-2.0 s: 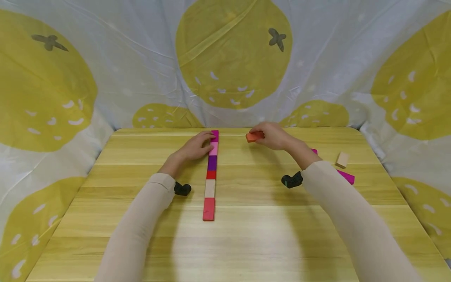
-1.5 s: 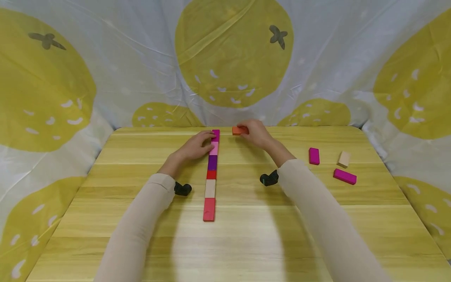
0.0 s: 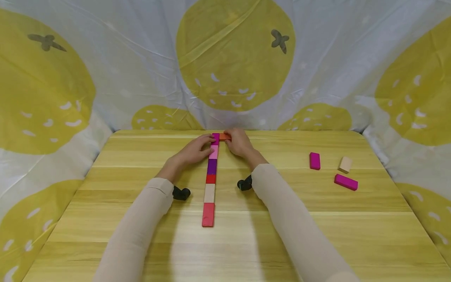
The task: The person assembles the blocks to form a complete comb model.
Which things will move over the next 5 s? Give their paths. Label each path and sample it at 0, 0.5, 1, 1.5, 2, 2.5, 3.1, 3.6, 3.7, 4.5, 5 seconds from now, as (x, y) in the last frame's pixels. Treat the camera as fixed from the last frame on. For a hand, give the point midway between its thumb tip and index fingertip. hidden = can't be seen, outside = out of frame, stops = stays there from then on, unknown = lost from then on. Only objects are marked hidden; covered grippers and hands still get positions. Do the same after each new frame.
magenta block: (315, 161) (315, 161) (315, 161) (315, 161) (315, 161) (315, 161) (318, 163) (319, 163) (318, 162) (290, 150) (268, 149)
right hand: (220, 136) (221, 135) (238, 135) (256, 135) (275, 138) (304, 150) (311, 168) (310, 167) (309, 165) (282, 153) (261, 153)

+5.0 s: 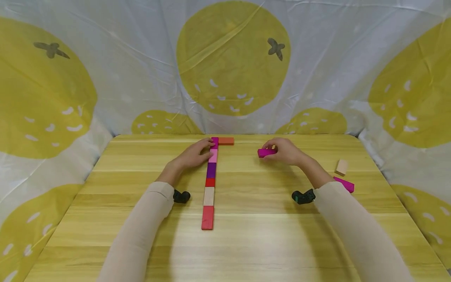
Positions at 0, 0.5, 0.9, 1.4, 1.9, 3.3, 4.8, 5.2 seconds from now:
magenta block: (266, 152) (245, 151) (236, 151) (229, 150) stops
right hand: (259, 156) (237, 154) (229, 152) (222, 152) (220, 152) (224, 151) (266, 143) (296, 144)

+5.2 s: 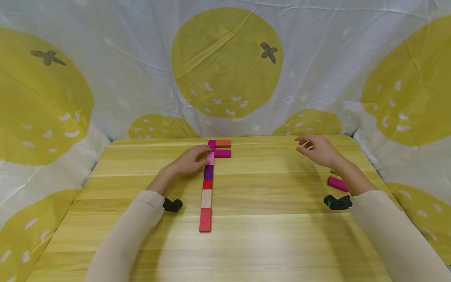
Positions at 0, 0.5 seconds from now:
left hand: (205, 156) (205, 166)
right hand: (292, 145) (318, 163)

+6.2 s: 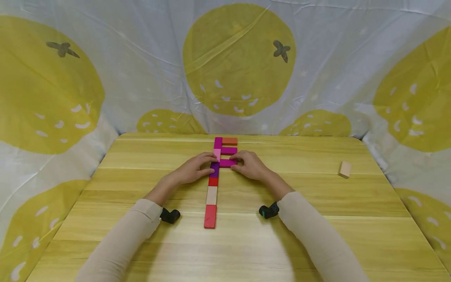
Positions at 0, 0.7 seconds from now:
right hand: (225, 163) (245, 157)

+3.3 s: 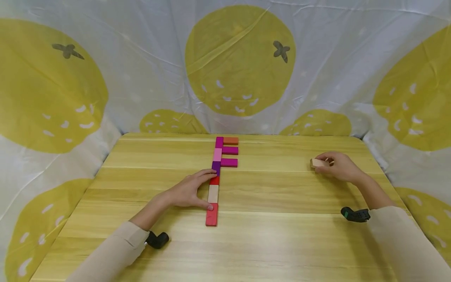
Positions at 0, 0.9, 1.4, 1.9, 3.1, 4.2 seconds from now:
plain wooden block: (319, 164) (286, 167) (270, 173) (255, 172) (231, 173) (229, 172)
right hand: (312, 164) (279, 170) (262, 175) (247, 175) (223, 175) (229, 175)

